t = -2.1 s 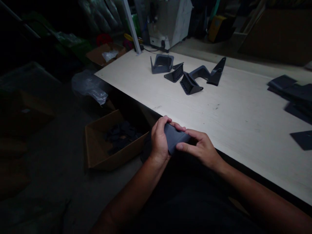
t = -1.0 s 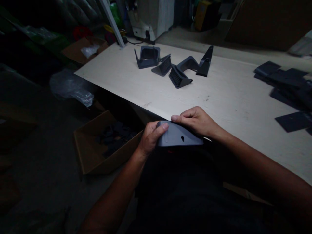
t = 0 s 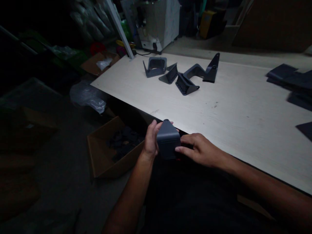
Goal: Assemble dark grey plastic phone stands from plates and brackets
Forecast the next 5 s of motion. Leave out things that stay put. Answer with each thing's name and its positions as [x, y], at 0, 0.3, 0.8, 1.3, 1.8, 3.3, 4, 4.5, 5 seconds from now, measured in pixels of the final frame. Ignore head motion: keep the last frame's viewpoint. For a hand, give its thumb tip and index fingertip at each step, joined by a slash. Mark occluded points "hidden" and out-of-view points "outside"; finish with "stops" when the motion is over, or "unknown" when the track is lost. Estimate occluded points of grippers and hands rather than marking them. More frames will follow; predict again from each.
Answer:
dark grey phone stand with keyhole plate: [168, 138] [176, 137] [171, 140] [181, 134] [186, 133] [162, 117] hidden hidden hidden
dark grey ribbed bracket: [186, 85] [186, 85] [186, 85] [186, 85] [186, 85] [186, 85] [183, 85] [191, 89] [198, 88]
dark grey angled bracket: [195, 70] [195, 70] [195, 70] [195, 70] [195, 70] [195, 70] [195, 70] [206, 71] [214, 69]
left hand: [157, 121]/[169, 125] [169, 125]/[173, 125] [163, 124]/[167, 123] [162, 121]/[165, 123] [177, 121]/[175, 131] [155, 103]/[160, 106] [128, 118]/[132, 122] [133, 103]/[136, 107] [143, 72]/[137, 72]
right hand: [176, 148]/[179, 152] [181, 143]/[174, 139] [186, 141]/[180, 138] [187, 126]/[184, 132] [183, 113]/[181, 120] [171, 121]/[169, 116] [188, 91]/[191, 84] [194, 91]/[196, 86] [204, 91]/[209, 84]

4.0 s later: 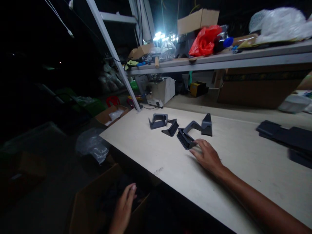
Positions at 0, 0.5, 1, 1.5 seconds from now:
dark grey ribbed bracket: [186, 139] [193, 141] [200, 142] [201, 141]
dark grey angled bracket: [194, 126] [204, 128] [211, 129] [213, 127]
left hand: [133, 186]/[135, 185] [140, 169]/[142, 167] [149, 128]/[144, 127] [154, 121]/[152, 121]
right hand: [192, 150]/[193, 142] [197, 148]/[198, 141] [206, 150]/[209, 143] [206, 150]/[208, 143]

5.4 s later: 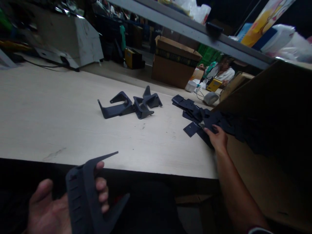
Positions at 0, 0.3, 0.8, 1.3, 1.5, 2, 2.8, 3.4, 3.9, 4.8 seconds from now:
dark grey ribbed bracket: [87, 198] [96, 204] [103, 190] [94, 190] [94, 189] [94, 190] [91, 186] [98, 189] [93, 189] [101, 192]
dark grey keyhole plate: [211, 123] [175, 135] [145, 142] [94, 187] [93, 187] [91, 188] [89, 203] [90, 207] [98, 202] [91, 204]
left hand: [53, 178]/[93, 164] [68, 177]/[107, 169] [45, 183]/[94, 166] [49, 178]/[98, 162] [51, 178]/[97, 162] [54, 177]/[97, 164] [64, 177]/[81, 168] [64, 175]/[74, 173] [61, 172]/[71, 166] [74, 196]/[66, 208]
right hand: [204, 128]/[211, 126] [175, 141]/[178, 132] [148, 159]/[149, 141] [96, 215]/[96, 184] [96, 213]/[94, 186] [91, 222]/[92, 189] [78, 208]/[86, 199] [79, 226]/[90, 197] [107, 181]/[108, 186] [93, 166]/[108, 184]

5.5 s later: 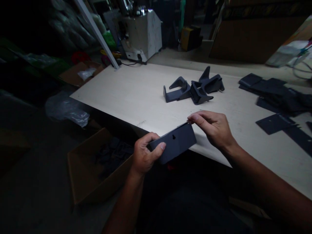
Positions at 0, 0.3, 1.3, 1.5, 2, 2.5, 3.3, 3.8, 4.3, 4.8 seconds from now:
dark grey ribbed bracket: [171, 142] [180, 136] [171, 147] [170, 144] [169, 146] [169, 146] [164, 147] [175, 149] [169, 135] [172, 132]
dark grey keyhole plate: [175, 144] [184, 141] [177, 158] [176, 154] [174, 155] [175, 156] [173, 158] [180, 154] [173, 133] [170, 145]
left hand: [165, 143]/[160, 148] [177, 154]/[174, 151] [164, 131]/[169, 133] [163, 129]/[167, 130] [162, 128]/[166, 130] [161, 130]/[166, 131] [159, 130]/[159, 132] [159, 129]/[162, 131] [155, 126]/[158, 132] [150, 131]/[160, 133]
right hand: [192, 117]/[189, 122] [194, 120]/[185, 129] [166, 169]/[174, 148] [167, 167]/[168, 140] [171, 156]/[171, 149] [164, 168]/[166, 140] [182, 150]/[176, 154] [185, 140]/[193, 155] [189, 113]/[188, 120] [176, 139]/[171, 141]

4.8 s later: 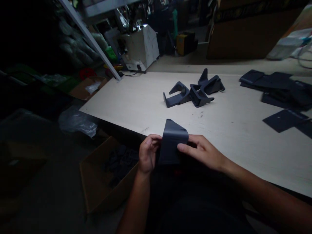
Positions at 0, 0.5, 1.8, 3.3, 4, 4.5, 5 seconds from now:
dark grey ribbed bracket: [173, 138] [176, 149] [187, 175] [228, 201] [202, 177] [175, 156] [166, 159]
dark grey keyhole plate: [172, 151] [181, 159] [195, 190] [235, 215] [207, 178] [178, 152] [169, 173]
left hand: [152, 138]/[162, 139] [174, 136]/[175, 135] [182, 152]/[182, 150] [217, 182]/[210, 172] [185, 157]/[187, 159] [160, 159]/[163, 158] [164, 144]/[176, 145]
right hand: [176, 145]/[172, 147] [179, 155]/[174, 151] [207, 182]/[195, 179] outside/[218, 183] [211, 172]/[212, 176] [202, 153]/[197, 155] [178, 176]/[174, 175]

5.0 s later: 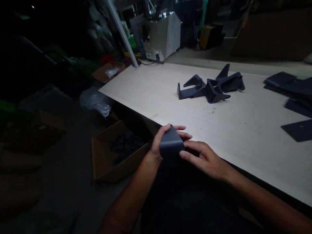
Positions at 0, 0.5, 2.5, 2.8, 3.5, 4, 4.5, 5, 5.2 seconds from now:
dark grey ribbed bracket: [215, 92] [215, 92] [210, 96] [215, 90] [159, 131] [159, 144] [159, 148] [170, 149] [171, 149]
dark grey keyhole plate: [299, 131] [299, 131] [299, 131] [299, 131] [299, 131] [287, 115] [253, 131] [241, 126] [236, 126]
left hand: [172, 126]/[182, 130] [168, 127]/[171, 127] unknown
right hand: [181, 154]/[177, 154] [175, 146]/[175, 148] [211, 102]/[210, 98] [218, 96]/[216, 92] [244, 127]/[247, 122] [302, 119]/[296, 123] [259, 137]/[268, 133] [235, 136]/[243, 123] [230, 134]/[234, 123]

